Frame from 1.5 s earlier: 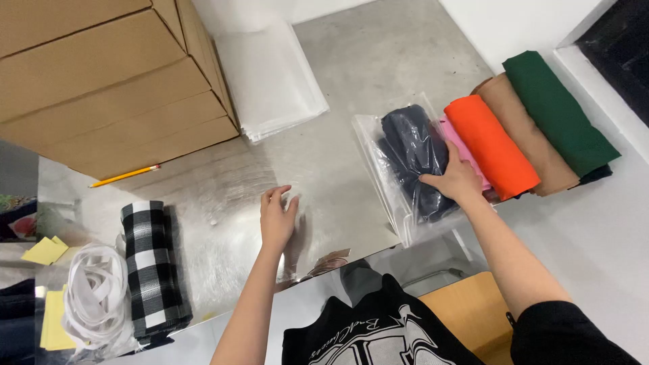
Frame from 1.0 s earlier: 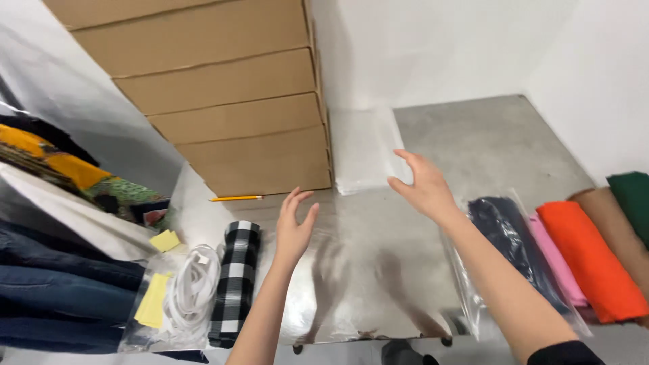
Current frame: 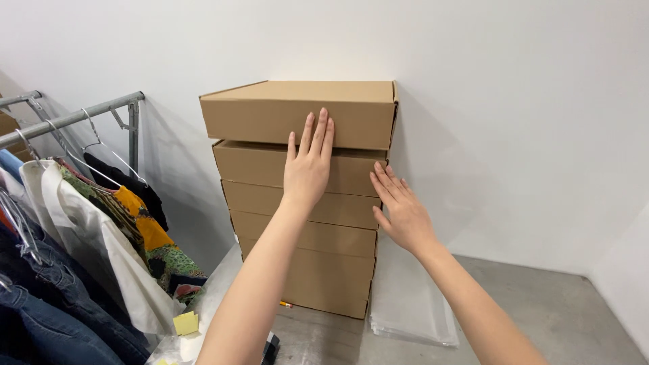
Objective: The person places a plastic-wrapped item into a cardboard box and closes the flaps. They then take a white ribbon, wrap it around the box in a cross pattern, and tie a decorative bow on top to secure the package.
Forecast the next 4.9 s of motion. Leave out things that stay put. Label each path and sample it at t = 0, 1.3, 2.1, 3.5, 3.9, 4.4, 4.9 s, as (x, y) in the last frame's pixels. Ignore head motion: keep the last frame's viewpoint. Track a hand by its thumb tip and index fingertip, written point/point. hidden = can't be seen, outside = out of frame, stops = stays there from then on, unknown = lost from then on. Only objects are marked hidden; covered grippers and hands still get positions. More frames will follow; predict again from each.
brown cardboard mailer box: (300, 114) (376, 233) outside outside outside outside outside
left hand: (316, 157)/(330, 121) (304, 296)/(282, 251) outside outside (304, 334)/(278, 305) (359, 355)/(328, 315) outside
right hand: (375, 207)/(370, 175) (510, 288)/(500, 247) outside outside (452, 345)/(484, 306) outside outside

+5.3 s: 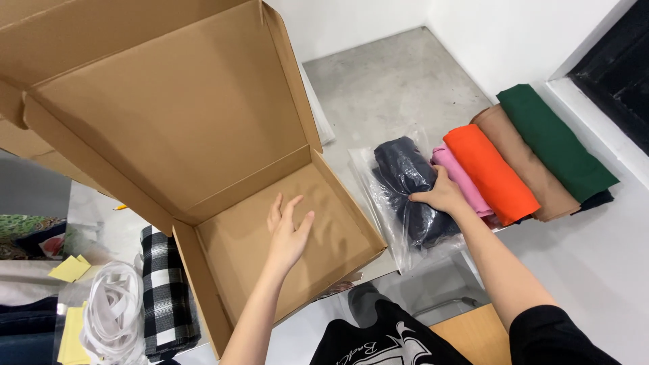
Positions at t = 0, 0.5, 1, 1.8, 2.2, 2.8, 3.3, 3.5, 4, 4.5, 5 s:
navy garment in clear plastic bag: (411, 195) (431, 172) (271, 224) (270, 237) (266, 235) (266, 235) hidden hidden hidden hidden hidden
brown cardboard mailer box: (279, 243) (279, 243) (279, 243) (279, 243) (279, 243) (278, 241) (281, 249) (274, 265) (277, 258) (271, 258) (272, 248)
left hand: (313, 217)/(303, 200) (326, 209)/(333, 201) (164, 277)/(189, 260) (216, 298)/(199, 287) (203, 304)/(188, 285) (203, 292)/(186, 268) (159, 312)/(163, 297) (151, 330)/(164, 307) (194, 323)/(190, 308) (178, 320)/(186, 307) (194, 319)/(190, 308)
right hand: (407, 198)/(431, 169) (424, 179)/(437, 155) (286, 229)/(260, 184) (255, 261)/(237, 228) (297, 125)/(290, 112) (326, 136)/(318, 139) (397, 235)/(386, 234) (408, 260)/(392, 249) (386, 259)/(384, 254) (401, 280)/(380, 262) (422, 267)/(396, 246)

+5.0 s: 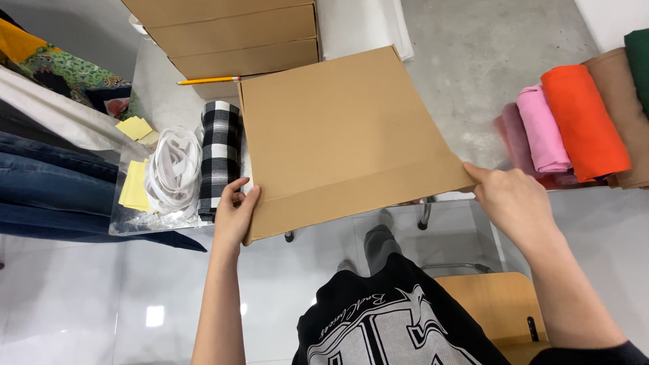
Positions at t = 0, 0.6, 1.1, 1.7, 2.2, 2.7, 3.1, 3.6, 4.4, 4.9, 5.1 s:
brown cardboard mailer box: (340, 142) (341, 149) (342, 148) (356, 113) (357, 88) (354, 74) (354, 76) (352, 75) (349, 88) (364, 136) (359, 140)
left hand: (256, 187)/(249, 180) (276, 192)/(262, 187) (272, 192)/(260, 185) (218, 135)/(239, 128) (146, 70)/(207, 82) (171, 56)/(200, 58) (174, 65)/(193, 51) (167, 58)/(198, 57) (225, 103)/(191, 72) (248, 178)/(229, 154) (267, 190)/(258, 178)
right hand: (495, 190)/(467, 168) (447, 164)/(454, 157) (427, 152)/(429, 145) (527, 52)/(487, 75) (570, 2)/(511, 19) outside/(502, 3) outside outside (499, 50)/(509, 24) (495, 132)/(503, 99) (481, 153)/(465, 140)

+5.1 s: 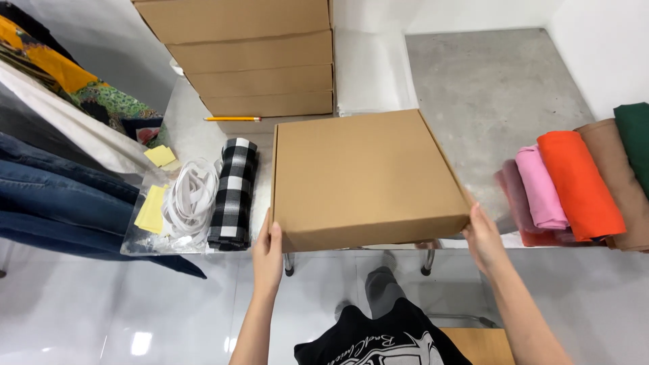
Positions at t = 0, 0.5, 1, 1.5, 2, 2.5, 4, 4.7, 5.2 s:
long white ribbon: (191, 200) (191, 200) (191, 200) (175, 176) outside outside outside hidden hidden
left hand: (276, 220)/(268, 207) (293, 222)/(279, 209) (211, 205)/(209, 200) (197, 183)/(187, 171) (48, 216)/(16, 198) outside outside outside outside
right hand: (475, 201)/(462, 187) (442, 209)/(458, 194) (289, 245)/(274, 205) (288, 241)/(269, 202) (241, 235)/(240, 190) outside outside outside outside

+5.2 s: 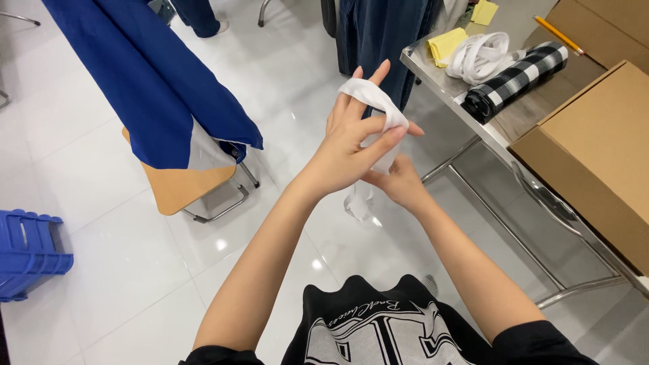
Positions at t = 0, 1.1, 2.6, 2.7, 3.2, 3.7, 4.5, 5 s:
long white ribbon: (380, 117) (308, 179) (369, 191) (368, 192) (381, 168) (395, 156) outside (311, 8)
left hand: (398, 131)/(420, 137) (245, 128)/(233, 117) (329, 167)/(334, 177) (339, 156)/(343, 172) (391, 153)/(399, 175) (378, 165)/(379, 178) outside outside/(254, 6)
right hand: (356, 169)/(358, 165) (398, 216)/(394, 223) (432, 190)/(426, 187) (418, 210)/(414, 208) (419, 139)/(389, 149) (412, 145)/(423, 155) outside outside

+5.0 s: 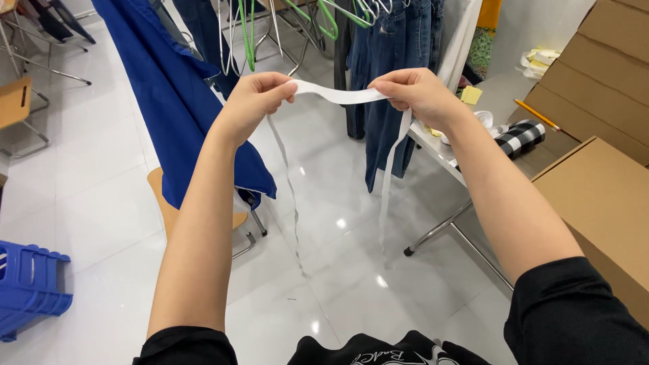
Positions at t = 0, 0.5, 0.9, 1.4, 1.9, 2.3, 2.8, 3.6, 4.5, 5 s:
brown cardboard mailer box: (600, 213) (600, 213) (600, 213) (600, 213) (600, 213) (600, 213) (600, 213) outside outside outside
long white ribbon: (337, 96) (356, 134) (432, 185) (619, 255) (646, 229) (620, 223) (610, 228) outside (543, 176) (577, 203)
left hand: (297, 84)/(298, 95) (350, 141)/(346, 152) (384, 179)/(383, 183) (519, 198)/(500, 198) (550, 160)/(543, 163) (535, 164)/(533, 166) (529, 167)/(528, 170) (566, 149)/(562, 156) (543, 151)/(545, 158) (574, 200)/(579, 198)
right hand: (375, 86)/(368, 91) (363, 125)/(366, 136) (479, 194)/(481, 199) outside outside outside outside outside outside outside

